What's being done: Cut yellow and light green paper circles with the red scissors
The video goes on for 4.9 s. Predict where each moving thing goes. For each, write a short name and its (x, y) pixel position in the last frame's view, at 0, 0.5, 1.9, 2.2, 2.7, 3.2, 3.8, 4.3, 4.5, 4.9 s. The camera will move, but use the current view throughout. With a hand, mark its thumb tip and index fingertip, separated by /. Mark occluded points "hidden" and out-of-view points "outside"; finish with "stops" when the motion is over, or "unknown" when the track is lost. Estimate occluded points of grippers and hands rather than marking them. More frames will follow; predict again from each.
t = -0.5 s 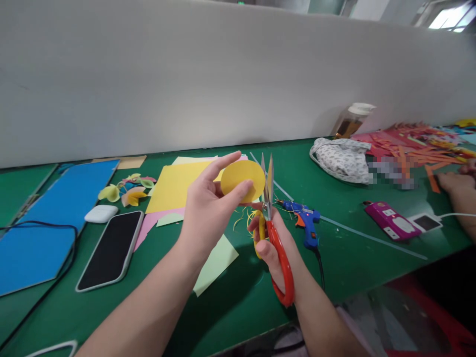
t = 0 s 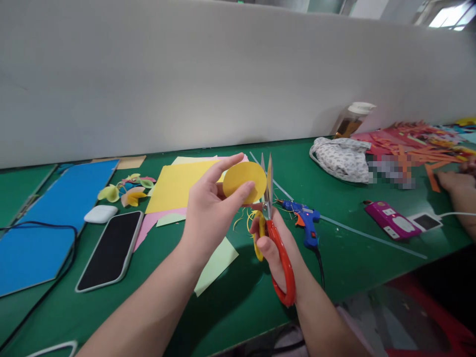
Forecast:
yellow paper circle: (245, 182) (242, 181) (242, 180) (242, 180) (240, 180) (238, 179) (236, 178) (233, 175) (232, 175) (228, 172)
left hand: (254, 183)/(244, 156) (253, 180)/(241, 156) (252, 181)/(241, 157) (253, 182)/(242, 158) (251, 179)/(237, 156) (250, 180)/(236, 154) (249, 177)/(234, 151) (243, 173)/(228, 148) (242, 173)/(226, 147) (236, 172)/(221, 146)
right hand: (258, 236)/(251, 209) (254, 237)/(250, 211) (256, 234)/(249, 213) (257, 233)/(249, 214) (258, 235)/(248, 217) (257, 238)/(248, 215) (255, 238)/(248, 219) (254, 238)/(247, 222) stops

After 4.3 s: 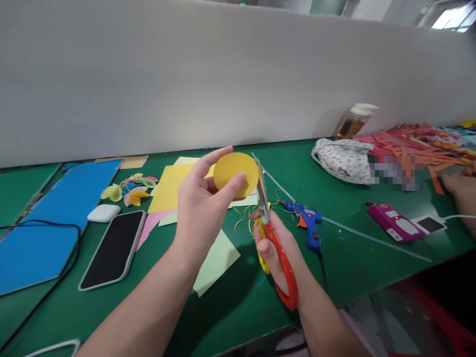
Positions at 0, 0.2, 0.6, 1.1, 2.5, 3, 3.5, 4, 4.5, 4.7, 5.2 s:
yellow paper circle: (236, 176) (235, 175) (232, 173) (229, 169) (232, 172) (229, 170) (226, 169) (229, 172) (235, 176) (235, 176) (231, 173)
left hand: (247, 174)/(232, 148) (246, 173)/(230, 148) (240, 172)/(224, 146) (234, 170)/(220, 144) (238, 172)/(224, 146) (234, 168)/(220, 143) (234, 167)/(218, 142) (237, 172)/(223, 144) (243, 177)/(231, 146) (243, 177)/(230, 147) (237, 172)/(224, 144)
right hand: (257, 238)/(250, 222) (258, 238)/(250, 223) (256, 238)/(249, 223) (253, 241)/(247, 225) (259, 246)/(248, 224) (257, 244)/(248, 225) (255, 248)/(247, 226) (257, 258)/(245, 221) (260, 249)/(248, 221) stops

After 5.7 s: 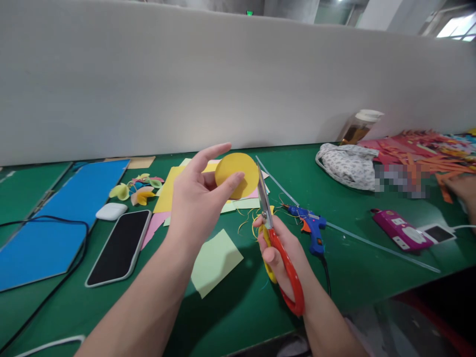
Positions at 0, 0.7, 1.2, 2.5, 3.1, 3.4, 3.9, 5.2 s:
yellow paper circle: (237, 176) (237, 176) (241, 179) (244, 183) (242, 180) (239, 179) (246, 188) (247, 188)
left hand: (243, 174)/(230, 147) (242, 175)/(229, 147) (245, 179)/(234, 149) (249, 183)/(242, 154) (245, 177)/(236, 151) (243, 177)/(234, 149) (253, 185)/(248, 165) (254, 185)/(250, 177)
right hand: (263, 251)/(254, 229) (266, 256)/(252, 225) (271, 258)/(252, 224) (271, 247)/(255, 222) (267, 250)/(255, 227) (267, 252)/(254, 228) (277, 250)/(257, 213) (270, 247)/(255, 217)

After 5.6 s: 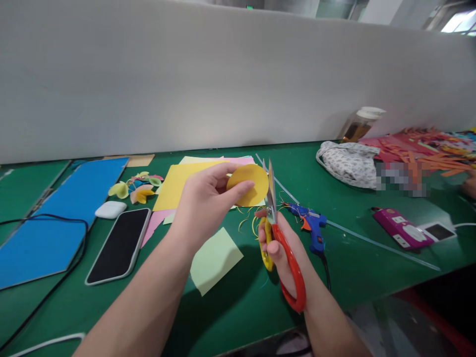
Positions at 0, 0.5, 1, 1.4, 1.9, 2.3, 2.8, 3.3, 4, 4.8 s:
yellow paper circle: (247, 185) (245, 187) (246, 187) (245, 187) (245, 187) (243, 186) (243, 186) (241, 185) (240, 185) (236, 180)
left hand: (255, 183)/(250, 173) (254, 182)/(250, 169) (255, 183)/(251, 173) (254, 183)/(249, 173) (254, 183)/(250, 176) (251, 183)/(246, 177) (252, 184)/(248, 180) (250, 182)/(246, 165) (251, 183)/(248, 166) (242, 174)/(236, 155)
right hand: (271, 241)/(256, 216) (273, 251)/(255, 215) (272, 247)/(256, 214) (273, 251)/(255, 215) (269, 243)/(254, 218) (271, 251)/(253, 218) (265, 243)/(254, 220) (271, 252)/(253, 218) (264, 245)/(253, 222) (265, 249)/(253, 224)

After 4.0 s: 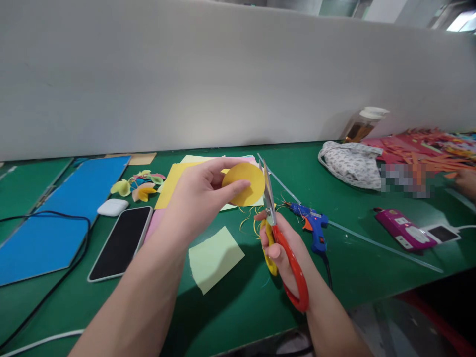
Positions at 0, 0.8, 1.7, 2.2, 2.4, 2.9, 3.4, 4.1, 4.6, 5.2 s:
yellow paper circle: (243, 184) (239, 179) (244, 182) (244, 182) (242, 181) (240, 180) (238, 179) (248, 186) (282, 215) (269, 194)
scissors with red and yellow handles: (274, 227) (272, 227) (274, 227) (274, 227) (273, 227) (273, 227) (273, 228) (282, 224) (328, 217) (325, 215)
left hand: (254, 182)/(251, 165) (246, 173)/(239, 154) (251, 179)/(249, 165) (252, 177)/(250, 165) (250, 177)/(247, 163) (247, 173)/(241, 157) (243, 171)/(238, 155) (255, 179)/(250, 179) (273, 213)/(289, 219) (280, 195)/(275, 195)
right hand: (267, 244)/(255, 221) (268, 248)/(256, 223) (273, 250)/(255, 218) (268, 243)/(256, 222) (268, 244)/(256, 223) (271, 249)/(256, 223) (270, 250)/(256, 227) (270, 229)/(262, 213) (295, 218)/(302, 199) (303, 208)/(303, 197)

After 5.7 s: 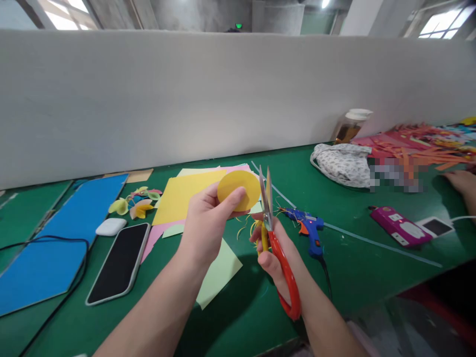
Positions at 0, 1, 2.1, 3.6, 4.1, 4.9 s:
left hand: (247, 190)/(246, 187) (252, 190)/(250, 190) (248, 191)/(247, 186) (242, 185)/(239, 177) (244, 187)/(243, 181) (245, 188)/(245, 181)
right hand: (261, 252)/(253, 218) (259, 249)/(251, 222) (256, 246)/(251, 225) (253, 249)/(251, 235) (258, 256)/(249, 226) (257, 249)/(249, 232)

